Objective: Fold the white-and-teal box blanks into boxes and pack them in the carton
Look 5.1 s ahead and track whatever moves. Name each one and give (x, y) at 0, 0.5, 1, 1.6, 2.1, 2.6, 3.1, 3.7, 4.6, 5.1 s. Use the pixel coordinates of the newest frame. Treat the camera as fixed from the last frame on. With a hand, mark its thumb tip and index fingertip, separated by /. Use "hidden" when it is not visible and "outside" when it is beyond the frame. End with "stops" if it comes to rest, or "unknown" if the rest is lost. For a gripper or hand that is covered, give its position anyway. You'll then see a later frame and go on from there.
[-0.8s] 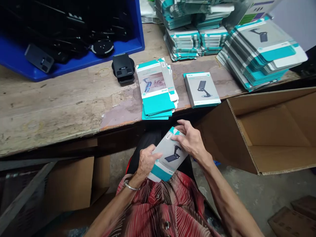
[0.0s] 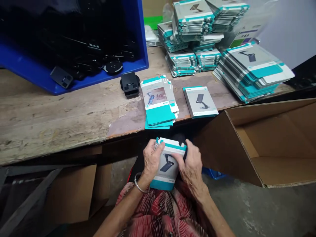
white-and-teal box with tuck flaps: (167, 165) (166, 170) (166, 172) (164, 166) (166, 167) (164, 163) (162, 165) (165, 169) (167, 166) (144, 149)
left hand: (163, 141)/(160, 147) (163, 150)/(164, 153) (161, 154)/(163, 157) (157, 148)/(158, 151) (157, 151)/(158, 148) (155, 147)/(156, 144) (159, 151)/(162, 144) (163, 159)/(163, 163) (163, 171)/(163, 164) (127, 154)/(121, 147)
right hand: (174, 151)/(177, 142) (171, 149)/(167, 155) (172, 156)/(165, 159) (183, 151)/(188, 144) (177, 153)/(178, 147) (174, 148)/(173, 145) (170, 152)/(168, 148) (172, 160)/(171, 160) (174, 168)/(169, 159) (195, 161)/(195, 152)

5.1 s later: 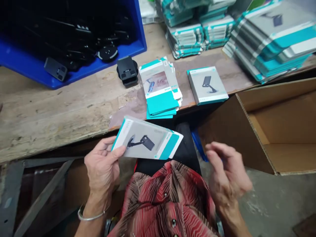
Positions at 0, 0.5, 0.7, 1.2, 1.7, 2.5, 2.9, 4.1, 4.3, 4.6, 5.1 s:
white-and-teal box with tuck flaps: (147, 140) (169, 150) (168, 169) (164, 161) (171, 159) (163, 153) (157, 149) (182, 161) (179, 164) (175, 164) (181, 163)
left hand: (129, 145)/(122, 139) (153, 159)/(142, 146) (161, 164)/(164, 156) (162, 165)/(163, 165) (167, 152)/(164, 159) unknown
right hand: (202, 150)/(202, 141) (190, 142)/(196, 150) (176, 154)/(177, 158) (167, 167)/(166, 165) (174, 150)/(175, 158) (120, 78)/(128, 76) (105, 52)/(113, 53) (185, 185)/(174, 162) (184, 181)/(169, 157) (203, 160)/(209, 146) (191, 156)/(187, 147)

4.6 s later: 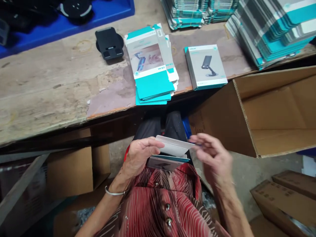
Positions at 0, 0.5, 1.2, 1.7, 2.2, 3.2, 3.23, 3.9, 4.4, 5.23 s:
white-and-teal box with tuck flaps: (169, 155) (176, 154) (179, 156) (184, 157) (174, 155) (176, 158) (176, 158) (176, 158) (169, 162) (167, 150)
left hand: (163, 148)/(163, 145) (172, 143)/(172, 144) (174, 155)/(173, 156) (174, 163)/(178, 165) (176, 142)/(172, 136) (173, 149)/(178, 156) (172, 149)/(177, 156) (172, 160)/(177, 146) (164, 159)/(161, 156) (163, 140)/(164, 134)
right hand: (199, 151)/(205, 136) (186, 147)/(182, 138) (176, 151)/(174, 152) (176, 150)/(185, 150) (172, 142)/(176, 142) (181, 153)/(185, 158) (182, 153)/(183, 157) (180, 157)/(181, 159) (174, 158)/(177, 164) (174, 142)/(176, 136)

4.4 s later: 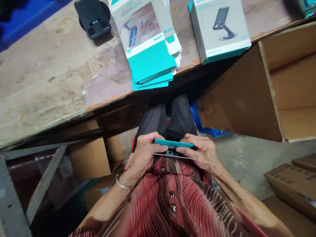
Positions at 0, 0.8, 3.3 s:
white-and-teal box with tuck flaps: (173, 150) (170, 138) (157, 150)
assembled white-and-teal box: (220, 26) (220, 26) (241, 147)
left hand: (168, 148)/(164, 145) (166, 128)/(167, 121) (156, 171)/(165, 129)
right hand: (178, 146)/(182, 152) (179, 129)/(180, 123) (231, 149)/(238, 120)

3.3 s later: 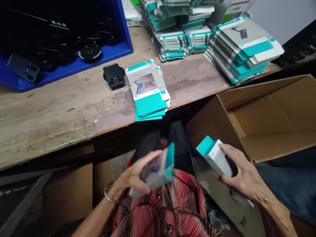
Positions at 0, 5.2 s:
white-and-teal box blank: (146, 89) (147, 75)
left hand: (153, 191)/(161, 152) (130, 81)/(132, 68)
right hand: (216, 170)/(216, 144) (156, 83)/(168, 74)

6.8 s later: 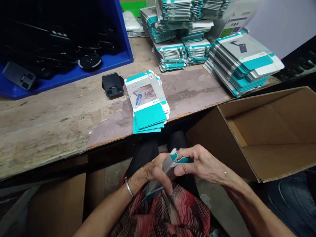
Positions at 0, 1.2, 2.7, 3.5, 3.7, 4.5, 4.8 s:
white-and-teal box blank: (164, 174) (179, 189) (172, 164) (164, 175) (165, 177) (170, 181) (172, 181)
left hand: (173, 195)/(176, 170) (180, 194)/(167, 189) (162, 156)/(159, 161) (155, 152)/(155, 152) (158, 153)/(155, 159) (162, 166)/(158, 160) (162, 162)/(159, 157)
right hand: (172, 171)/(178, 174) (178, 179)/(184, 184) (185, 143)/(184, 149) (175, 151)/(174, 154) (174, 153)/(177, 151) (176, 166)/(179, 157) (188, 163)/(184, 157)

